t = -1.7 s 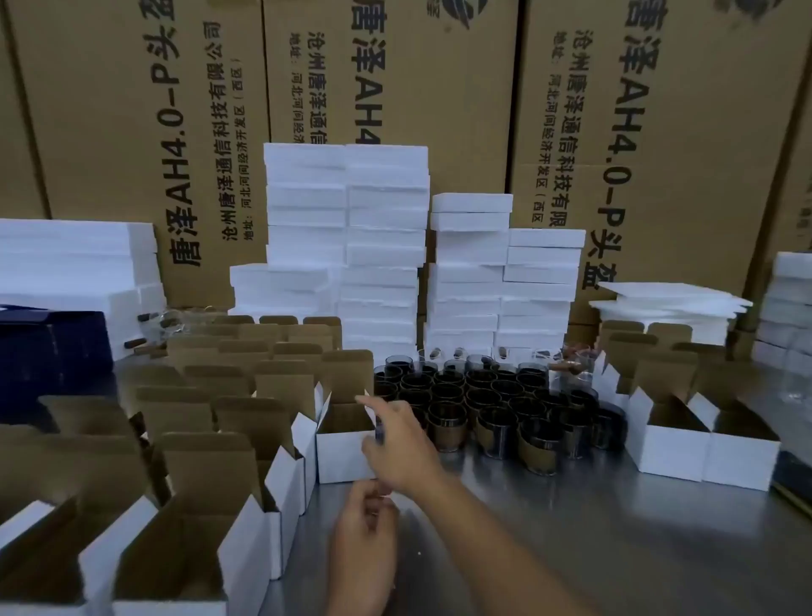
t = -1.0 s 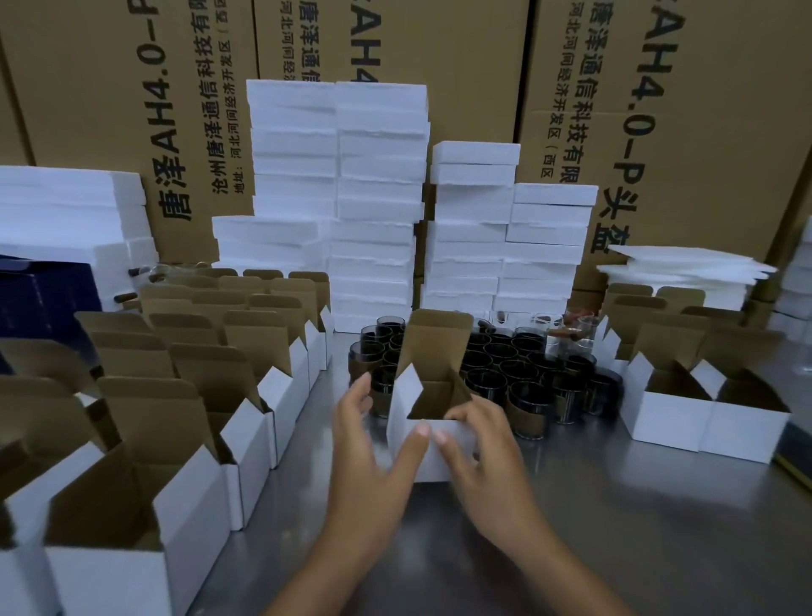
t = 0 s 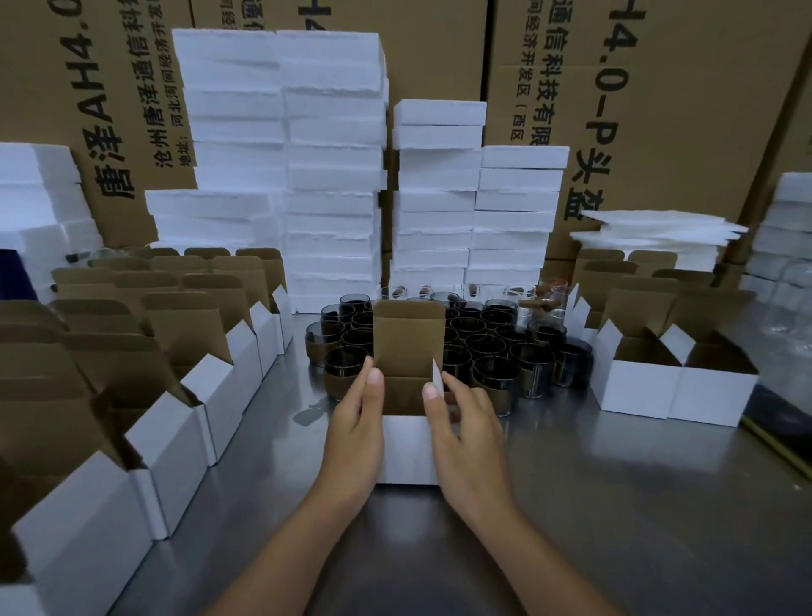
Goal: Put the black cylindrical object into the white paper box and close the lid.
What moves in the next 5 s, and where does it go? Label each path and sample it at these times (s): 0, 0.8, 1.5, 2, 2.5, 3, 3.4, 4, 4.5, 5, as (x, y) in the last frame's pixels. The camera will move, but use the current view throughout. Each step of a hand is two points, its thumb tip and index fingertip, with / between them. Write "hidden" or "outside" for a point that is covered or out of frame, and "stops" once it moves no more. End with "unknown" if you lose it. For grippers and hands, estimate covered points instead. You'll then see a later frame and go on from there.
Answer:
black glass cup with brown band: (495, 384) (501, 393) (474, 382) (437, 378) (439, 374) (431, 393) (412, 388) (420, 376) (427, 372) (447, 385)
left hand: (377, 373)/(381, 348) (439, 427)/(389, 346) (420, 385)/(404, 344) (430, 394)/(420, 352) (413, 391)/(408, 355) (438, 399)/(442, 365) (408, 385)/(428, 351) (405, 372)/(429, 347) (412, 386)/(409, 343) (442, 409)/(420, 336)
right hand: (429, 386)/(434, 360) (472, 401)/(503, 392) (461, 369)/(458, 371) (463, 369)/(432, 359) (452, 386)/(462, 336) (400, 415)/(457, 346) (422, 404)/(432, 348) (410, 415)/(436, 342) (408, 421)/(445, 344) (467, 362)/(419, 397)

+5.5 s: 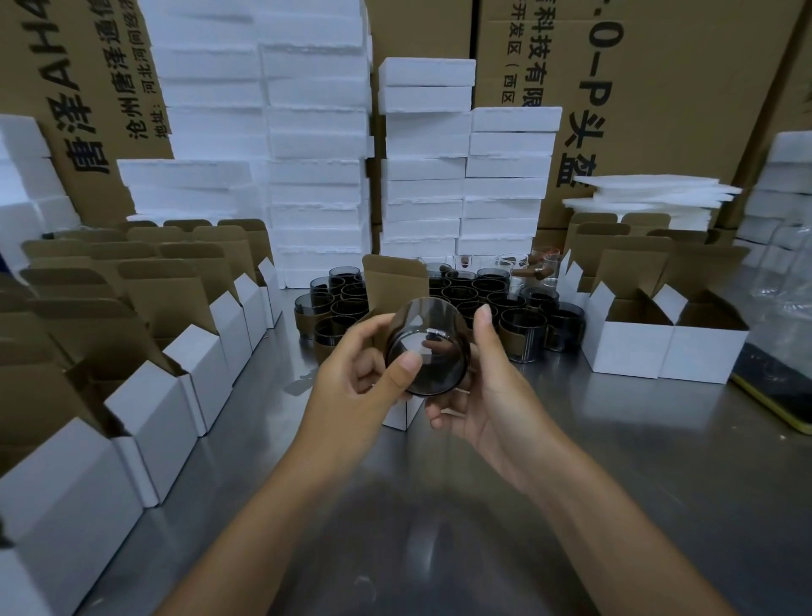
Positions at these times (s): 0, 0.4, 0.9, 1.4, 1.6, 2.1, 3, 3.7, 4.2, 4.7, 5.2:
white paper box: (398, 391) (398, 391) (398, 391) (398, 391) (398, 391) (388, 378) (428, 392) (429, 396) (438, 400) (441, 404) (432, 405)
black glass cup with brown band: (428, 347) (438, 337) (431, 338) (419, 345) (423, 344) (450, 337) (472, 336) (451, 325) (433, 325) (449, 331) (434, 346)
left hand: (418, 360)/(406, 320) (441, 379)/(412, 298) (398, 344)/(416, 319) (372, 334)/(413, 318) (372, 332)/(405, 322) (377, 356)/(380, 323) (425, 355)/(420, 315) (441, 390)/(392, 292) (431, 363)/(403, 311) (419, 360)/(402, 316) (410, 362)/(400, 318)
right hand: (473, 311)/(403, 354) (451, 329)/(425, 333) (402, 370)/(420, 315) (405, 385)/(410, 326) (409, 376)/(413, 328) (428, 356)/(445, 317) (434, 336)/(476, 277) (433, 335)/(464, 289) (420, 341)/(450, 300) (433, 332)/(467, 300) (418, 367)/(433, 352)

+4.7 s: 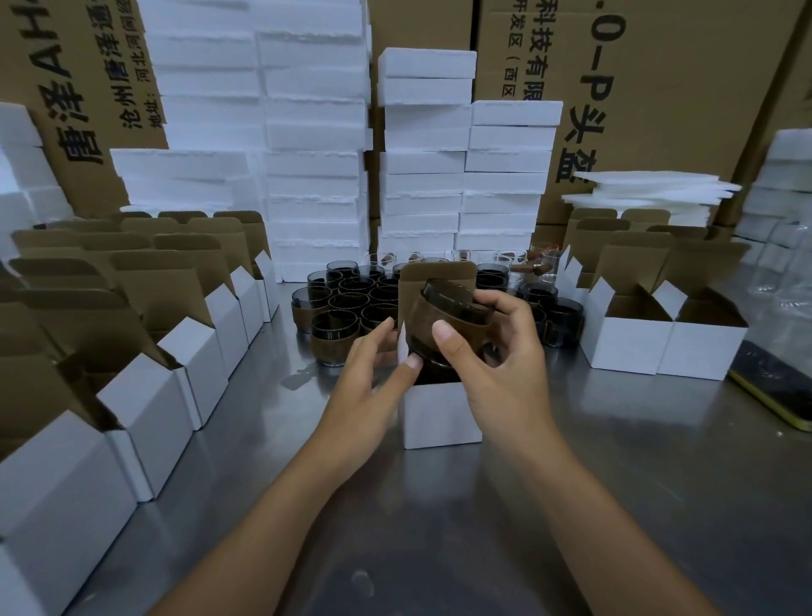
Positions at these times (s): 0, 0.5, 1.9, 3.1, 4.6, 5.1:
white paper box: (440, 399) (432, 400) (427, 400) (418, 396) (418, 395) (508, 385)
black glass cup with brown band: (449, 325) (433, 340) hidden hidden hidden hidden
left hand: (418, 355)/(401, 310) (409, 356)/(399, 312) (405, 361)/(402, 332) (419, 385)/(415, 341) (400, 367)/(394, 313) (376, 348)/(385, 323)
right hand: (433, 326)/(467, 294) (417, 361)/(432, 346) (441, 360)/(449, 305) (420, 382)/(418, 355) (426, 360)/(418, 348) (493, 374)/(507, 342)

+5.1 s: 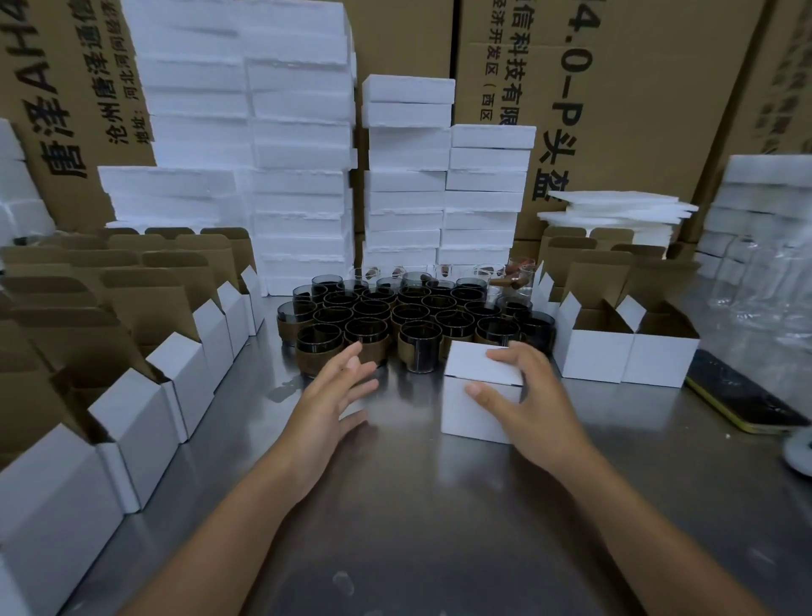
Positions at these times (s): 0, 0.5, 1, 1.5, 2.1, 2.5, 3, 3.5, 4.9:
white paper box: (482, 394) (588, 374) (595, 368) stops
white paper box: (594, 339) (594, 339) (594, 339) (594, 339) (598, 307) (599, 272) (427, 358) (405, 375) (411, 381)
black glass cup with brown band: (497, 337) (497, 337) (497, 337) (497, 337) (497, 337) (497, 337) (497, 337) hidden (436, 359)
left hand: (358, 360)/(367, 337) (355, 367)/(371, 350) (354, 362)/(371, 356) (355, 365)/(374, 355) (369, 365)/(388, 357) (367, 365)/(388, 358) (432, 426)/(389, 334) (397, 384)/(380, 333) (421, 366)/(421, 334)
right hand: (468, 384)/(482, 354) (583, 363)/(593, 335) (590, 357)/(603, 331) (573, 317)/(578, 292) (575, 300)/(577, 305) (596, 242)/(600, 232) (402, 338)/(403, 333) (466, 318)/(460, 298) (436, 358)/(454, 326)

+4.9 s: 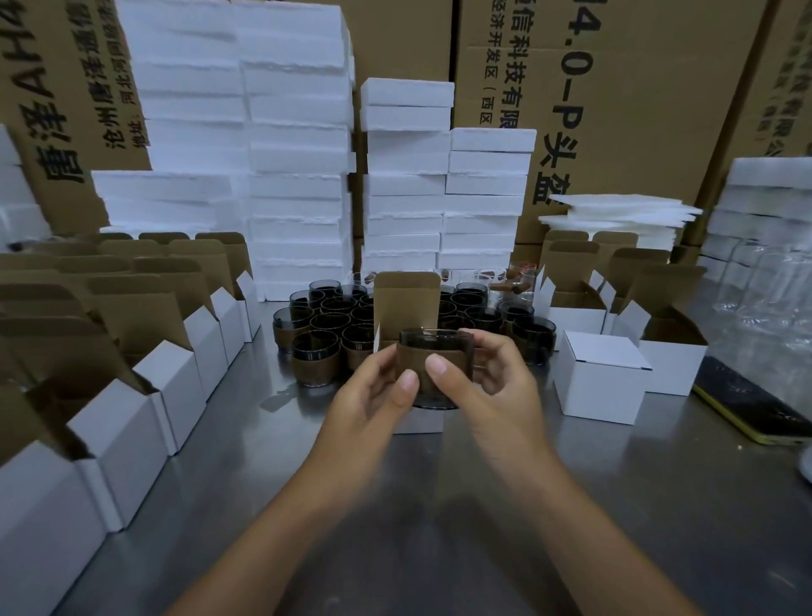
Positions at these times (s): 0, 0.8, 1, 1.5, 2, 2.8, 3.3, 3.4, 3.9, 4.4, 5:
black glass cup with brown band: (434, 368) (418, 360) (423, 359) (414, 360) (422, 348) (416, 344) (421, 353) (420, 350) (421, 372) (422, 373) (426, 353)
left hand: (419, 377)/(419, 343) (424, 378)/(427, 352) (420, 373)/(416, 342) (422, 376)/(417, 348) (410, 373)/(406, 332) (409, 376)/(386, 299) (392, 354)/(409, 350) (394, 356)/(403, 352) (426, 382)/(415, 348) (431, 397)/(404, 327) (412, 386)/(403, 324)
right hand: (434, 370)/(453, 335) (433, 345)/(402, 349) (438, 362)/(421, 348) (450, 343)/(404, 348) (445, 360)/(446, 317) (441, 368)/(430, 315) (438, 365)/(434, 323) (444, 357)/(428, 325) (467, 334)/(404, 378) (454, 343)/(398, 374) (429, 368)/(416, 335)

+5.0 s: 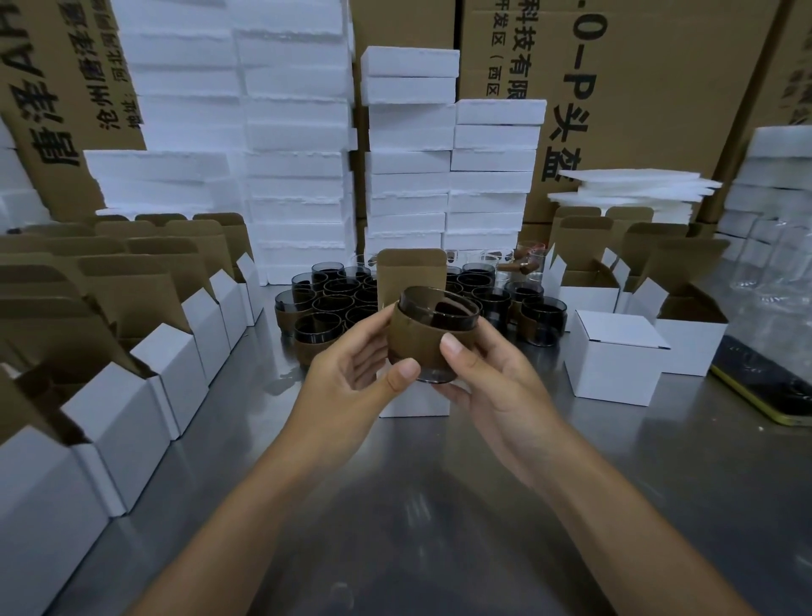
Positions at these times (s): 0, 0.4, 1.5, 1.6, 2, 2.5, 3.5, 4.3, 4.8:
white paper box: (414, 377) (414, 377) (430, 393) (432, 394) (434, 397) (431, 397) (430, 402) (427, 406) (421, 403)
black glass cup with brown band: (433, 333) (446, 328) (442, 308) (443, 311) (444, 320) (426, 355) hidden hidden hidden
left hand: (419, 367)/(408, 302) (397, 345)/(396, 309) (421, 385)/(430, 376) (423, 384)/(433, 374) (424, 390)/(435, 381) (433, 391)/(411, 323) (401, 366)/(403, 379) (380, 348)/(403, 359) (417, 382)/(402, 350)
right hand: (436, 347)/(422, 314) (439, 359)/(460, 300) (434, 316)/(463, 274) (425, 325)/(461, 271) (421, 335)/(461, 276) (416, 364)/(425, 368) (443, 357)/(446, 307) (433, 350)/(422, 354) (422, 367)/(410, 346)

